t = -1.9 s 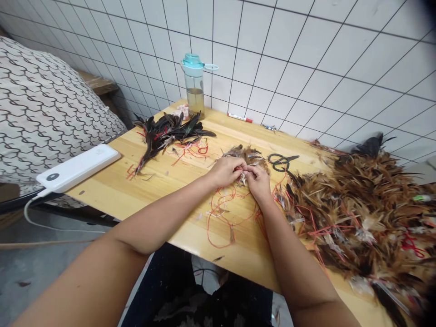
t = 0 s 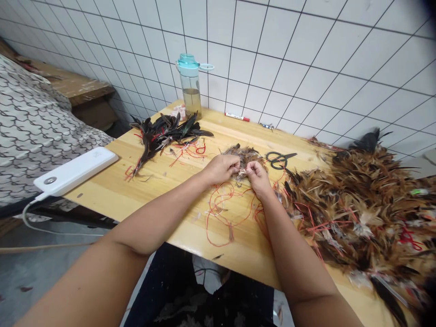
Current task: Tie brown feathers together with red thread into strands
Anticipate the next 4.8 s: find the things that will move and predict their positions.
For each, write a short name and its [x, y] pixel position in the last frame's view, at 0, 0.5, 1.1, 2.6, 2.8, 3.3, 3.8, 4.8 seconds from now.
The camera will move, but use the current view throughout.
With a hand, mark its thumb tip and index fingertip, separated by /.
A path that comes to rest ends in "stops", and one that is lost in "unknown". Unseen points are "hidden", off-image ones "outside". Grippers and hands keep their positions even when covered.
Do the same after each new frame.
brown feather bunch: [245, 161] [245, 161] [246, 163] [244, 153] [250, 158] [268, 156] [260, 156] [276, 159]
left hand: [237, 169]/[236, 172] [233, 171]/[233, 173] [234, 169]/[236, 170] [245, 165]/[239, 167] [246, 174]/[240, 173] [245, 173]/[243, 174] [244, 174]/[241, 176] [247, 170]/[243, 169]
right hand: [246, 168]/[247, 170] [250, 167]/[248, 170] [250, 169]/[243, 172] [245, 168]/[246, 168] [244, 167]/[248, 174] [264, 159]/[266, 170] [256, 162]/[257, 169] [268, 158]/[263, 164]

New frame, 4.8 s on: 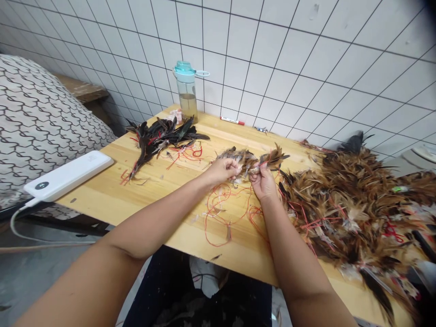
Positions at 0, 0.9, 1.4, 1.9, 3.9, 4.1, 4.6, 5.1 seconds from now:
brown feather bunch: [270, 161] [269, 161] [285, 161] hidden hidden hidden hidden hidden
left hand: [243, 172]/[239, 171] [241, 179]/[238, 181] [225, 156]/[221, 158] [227, 159]/[224, 161] [228, 159]/[228, 162] [228, 159]/[227, 162] [221, 153]/[221, 156] [244, 171]/[237, 173]
right hand: [262, 159]/[258, 165] [262, 159]/[261, 167] [283, 157]/[277, 166] unknown

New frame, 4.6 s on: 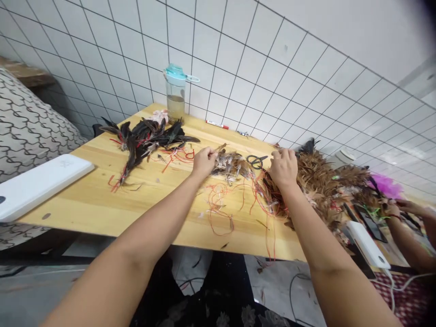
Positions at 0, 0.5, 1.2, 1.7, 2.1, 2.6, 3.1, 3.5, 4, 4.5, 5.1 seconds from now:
left hand: [216, 155]/[215, 158] [239, 170]/[233, 173] [240, 181]/[237, 184] [245, 183]/[245, 180] [248, 185]/[244, 184] [243, 182]/[242, 182] [210, 158]/[209, 159] [216, 154]/[216, 156] [242, 174]/[242, 175] [245, 180]/[242, 181] [245, 179]/[246, 177]
right hand: [273, 160]/[272, 156] [248, 176]/[243, 173] [244, 178]/[242, 183] [250, 177]/[248, 183] [248, 178]/[247, 185] [246, 179]/[245, 183] [248, 178]/[245, 183] [250, 177]/[247, 181] [253, 176]/[249, 180] [249, 178]/[244, 182] [246, 178]/[243, 184]

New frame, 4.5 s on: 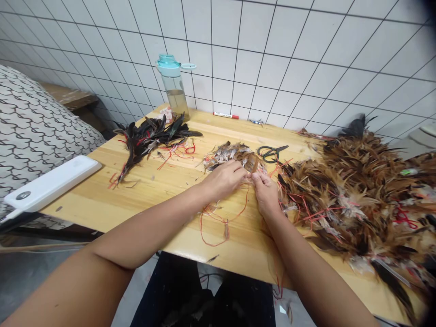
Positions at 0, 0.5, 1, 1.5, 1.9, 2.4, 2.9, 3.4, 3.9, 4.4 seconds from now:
left hand: [245, 176]/[243, 178] [244, 175]/[246, 173] [252, 184]/[248, 182] [251, 178]/[245, 180] [245, 173]/[241, 174] [241, 178]/[239, 180] [239, 171]/[236, 174] [244, 170]/[239, 170] [250, 178]/[243, 178] [239, 167]/[235, 170]
right hand: [252, 173]/[248, 179] [248, 174]/[247, 182] [254, 171]/[249, 178] [249, 170]/[247, 173] [244, 174]/[243, 177] [242, 182]/[239, 185] [241, 181]/[239, 177] [245, 176]/[243, 173] [247, 174]/[247, 177] [250, 173]/[249, 171]

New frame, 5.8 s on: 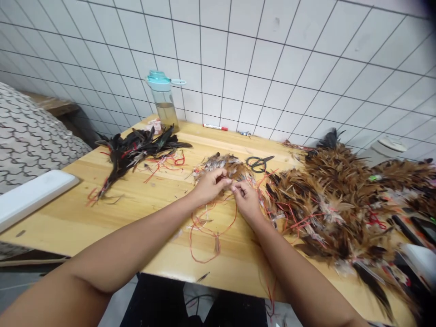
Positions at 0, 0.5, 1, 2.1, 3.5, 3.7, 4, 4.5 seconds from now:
long red thread: [211, 230] [210, 224] [209, 228] [210, 226] hidden hidden [211, 207] [215, 196]
left hand: [229, 180]/[223, 183] [209, 158]/[205, 162] [236, 184]/[227, 185] [228, 172]/[220, 177] [207, 175]/[209, 175] [207, 172]/[208, 172] [208, 167]/[207, 174] [222, 173]/[212, 182]

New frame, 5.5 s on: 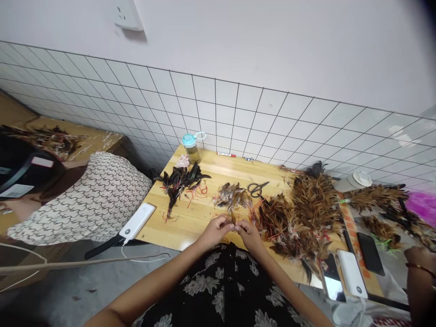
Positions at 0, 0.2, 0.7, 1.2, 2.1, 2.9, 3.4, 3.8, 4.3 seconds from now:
single brown feather: [232, 216] [235, 217] [244, 216] [253, 218] [240, 218] [240, 212] [236, 214] [238, 215] [243, 216]
left hand: [235, 225]/[233, 228] [236, 224]/[233, 226] [232, 218]/[234, 215] [215, 204]/[216, 203] [208, 214]/[213, 211] [226, 212]/[222, 215] [234, 220]/[230, 221] [237, 219]/[234, 222] [235, 218]/[234, 221]
right hand: [235, 227]/[236, 233] [236, 227]/[234, 231] [248, 227]/[246, 232] [252, 227]/[249, 233] [241, 226]/[239, 231] [240, 219]/[237, 223] [233, 222]/[232, 226] [237, 224]/[235, 229] [242, 225]/[241, 230]

